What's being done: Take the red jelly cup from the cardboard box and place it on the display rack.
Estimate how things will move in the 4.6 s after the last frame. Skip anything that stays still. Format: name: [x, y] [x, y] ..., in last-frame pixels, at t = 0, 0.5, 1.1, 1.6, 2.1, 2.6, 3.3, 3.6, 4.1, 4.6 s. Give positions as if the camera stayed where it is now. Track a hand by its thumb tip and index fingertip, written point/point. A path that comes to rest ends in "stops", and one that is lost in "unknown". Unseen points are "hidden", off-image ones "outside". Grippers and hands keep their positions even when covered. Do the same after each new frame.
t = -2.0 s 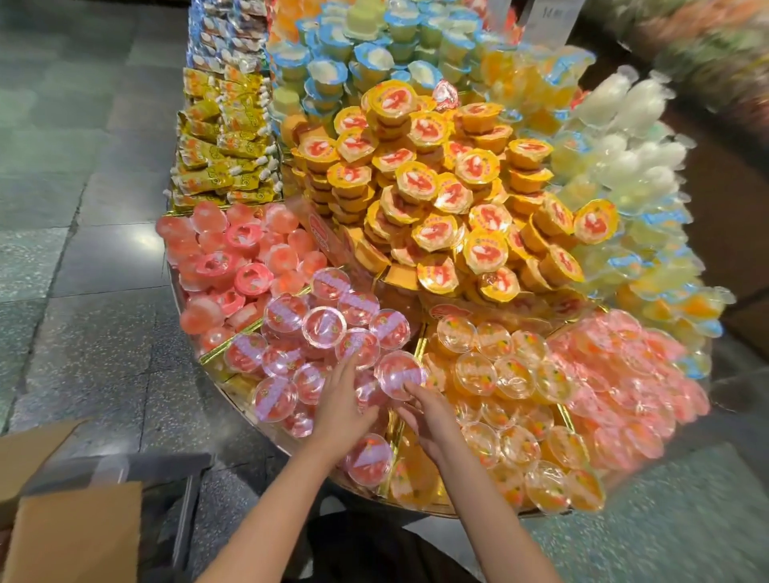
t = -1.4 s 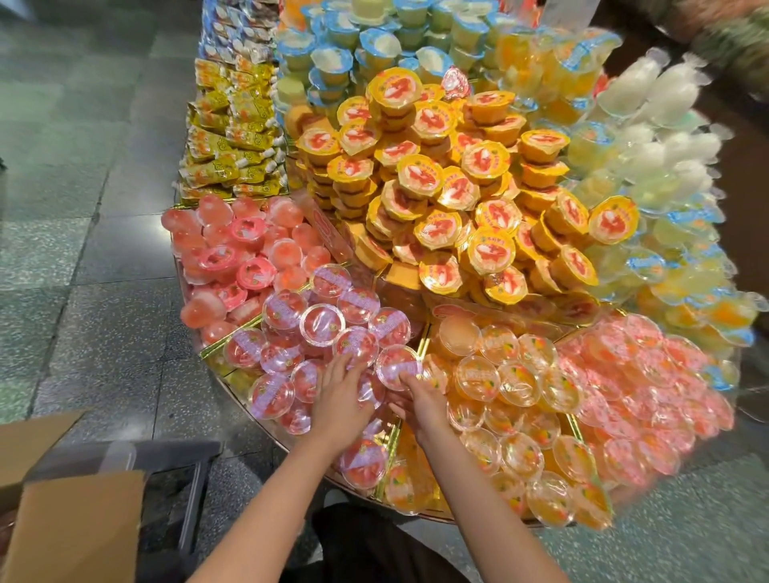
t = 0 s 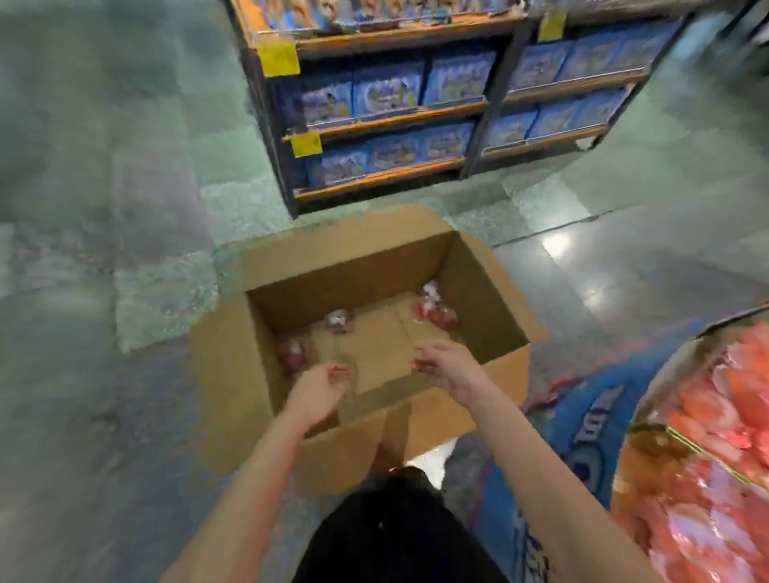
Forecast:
red jelly cup with purple label: [293, 355] [293, 355] [292, 366] [296, 381] [316, 347] [323, 344] [406, 297] [536, 320] [758, 519] outside
red jelly cup with purple label: [339, 320] [339, 320] [339, 320] [339, 320] [339, 320] [334, 336] [445, 324] [588, 361] outside outside
left hand: [346, 384]/[346, 370] [295, 390]/[246, 365] [312, 395]/[260, 375] [318, 380]/[279, 371] [336, 346]/[311, 337] [346, 343]/[301, 340] [428, 318]/[408, 283] [542, 352]/[546, 308] [755, 568]/outside outside
right hand: [418, 356]/[416, 350] [319, 353]/[314, 340] [301, 364]/[291, 356] [304, 379]/[308, 382] [346, 323]/[332, 308] [332, 323]/[339, 325] [451, 320]/[449, 317] [605, 367]/[596, 363] outside outside

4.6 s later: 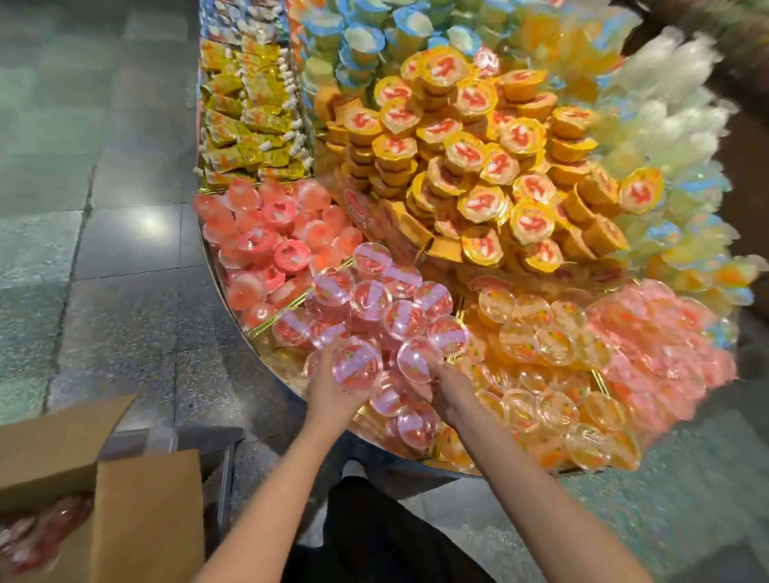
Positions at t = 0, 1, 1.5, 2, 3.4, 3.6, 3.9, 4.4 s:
red jelly cup with purple label: [356, 364] [376, 347] [378, 348] [378, 348] hidden hidden hidden hidden
red jelly cup with purple label: [63, 510] [63, 510] [63, 510] [63, 510] [63, 510] [67, 516] [43, 569] outside
left hand: [383, 381]/[351, 338] [390, 372]/[357, 331] [377, 379]/[341, 324] [210, 466]/[210, 434] outside outside outside outside
right hand: [424, 361]/[420, 361] [421, 373]/[417, 376] [405, 387]/[397, 394] [263, 419]/[253, 431] unknown

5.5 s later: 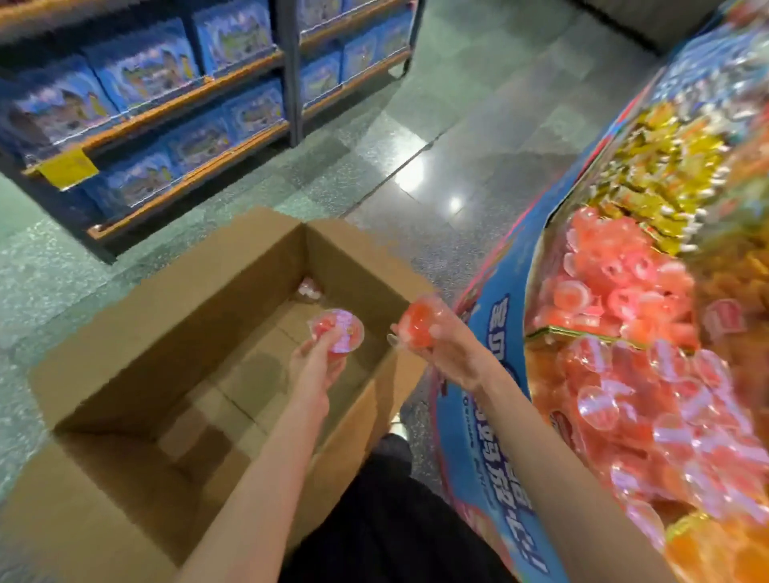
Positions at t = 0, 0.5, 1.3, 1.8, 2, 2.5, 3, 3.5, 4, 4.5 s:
red jelly cup with purple label: [336, 332] [561, 360] [628, 358] [649, 350] [646, 350] stops
red jelly cup with purple label: [419, 325] [642, 405] [664, 398] [658, 398] [658, 399] [662, 398] stops
left hand: [342, 334]/[327, 337] [549, 359]/[527, 350] [610, 358]/[600, 339] [642, 348]/[620, 331] [642, 351]/[621, 333] [642, 361]/[600, 326] [589, 343]/[590, 338] [413, 360]/[415, 351] [305, 359]/[305, 349] [290, 343]/[288, 337]
right hand: [418, 332]/[405, 305] [618, 428]/[643, 384] [628, 399]/[672, 391] [626, 400]/[674, 382] [627, 398]/[676, 381] [631, 402]/[682, 377] [645, 373]/[638, 360] [463, 339]/[454, 323] [352, 319]/[351, 298] [307, 291]/[306, 275]

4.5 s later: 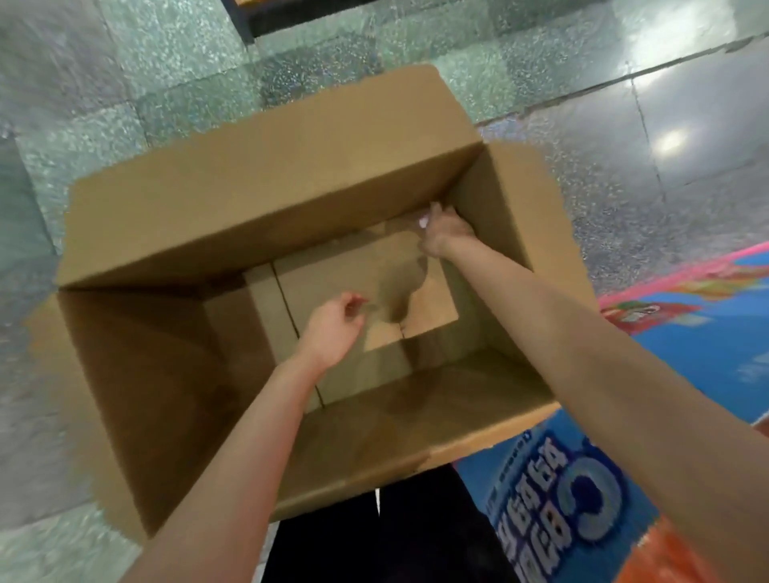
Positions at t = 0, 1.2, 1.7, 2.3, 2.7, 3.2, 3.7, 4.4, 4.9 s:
red jelly cup with purple label: [430, 221] [606, 548] outside outside outside outside outside outside outside
left hand: [361, 312]/[364, 295] outside/[589, 563] outside outside outside outside outside outside outside
right hand: [420, 232]/[432, 205] outside outside outside outside outside outside outside outside

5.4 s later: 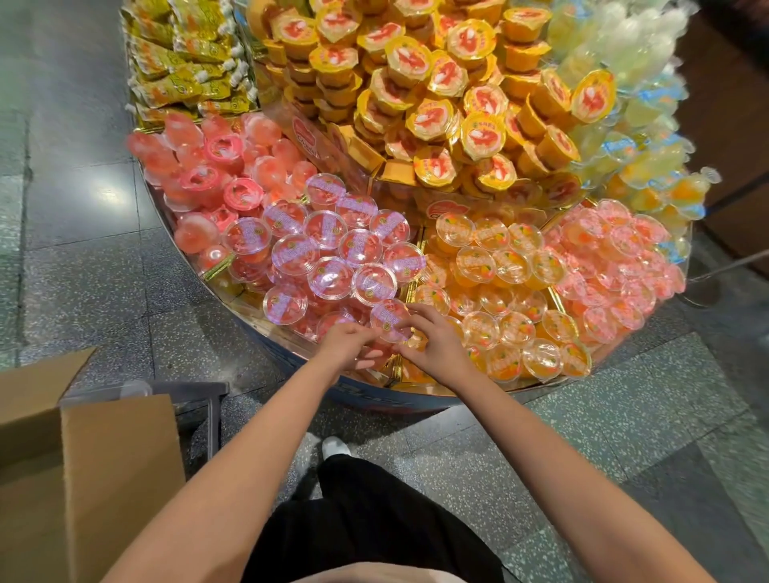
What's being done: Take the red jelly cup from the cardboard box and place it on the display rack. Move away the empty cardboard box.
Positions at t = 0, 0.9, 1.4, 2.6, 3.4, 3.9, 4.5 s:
red jelly cup with purple label: [390, 320] [337, 331] [337, 331] hidden hidden hidden hidden
open cardboard box: [66, 475] [66, 475] [66, 475] outside outside outside outside
left hand: [382, 329]/[379, 336] [310, 332]/[316, 337] [167, 489]/[163, 500] outside outside outside outside
right hand: [394, 345]/[397, 330] [346, 311]/[340, 307] [180, 449]/[185, 445] outside outside outside outside

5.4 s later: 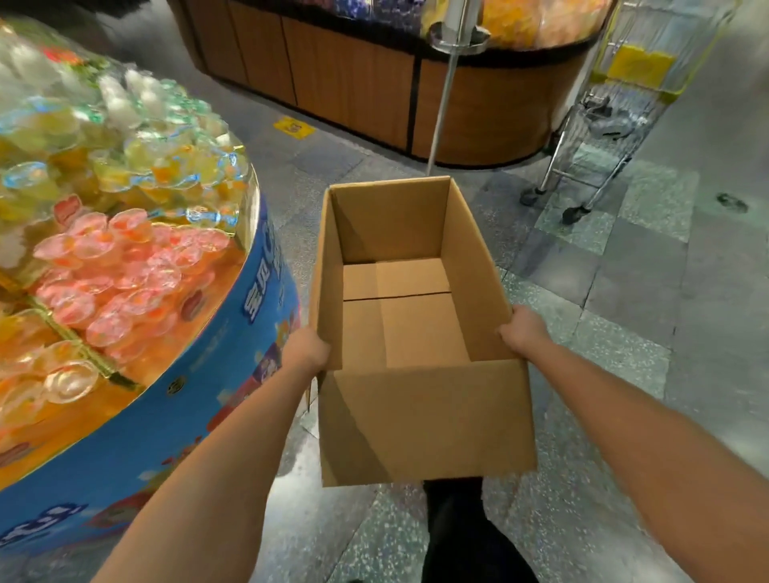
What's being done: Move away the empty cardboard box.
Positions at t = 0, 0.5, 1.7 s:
open cardboard box: [411, 322] [406, 197] [307, 145]
left hand: [316, 344]/[315, 350] [346, 242]/[344, 246] [296, 185]/[290, 189]
right hand: [500, 330]/[501, 320] [469, 202]/[466, 198] [349, 148]/[345, 143]

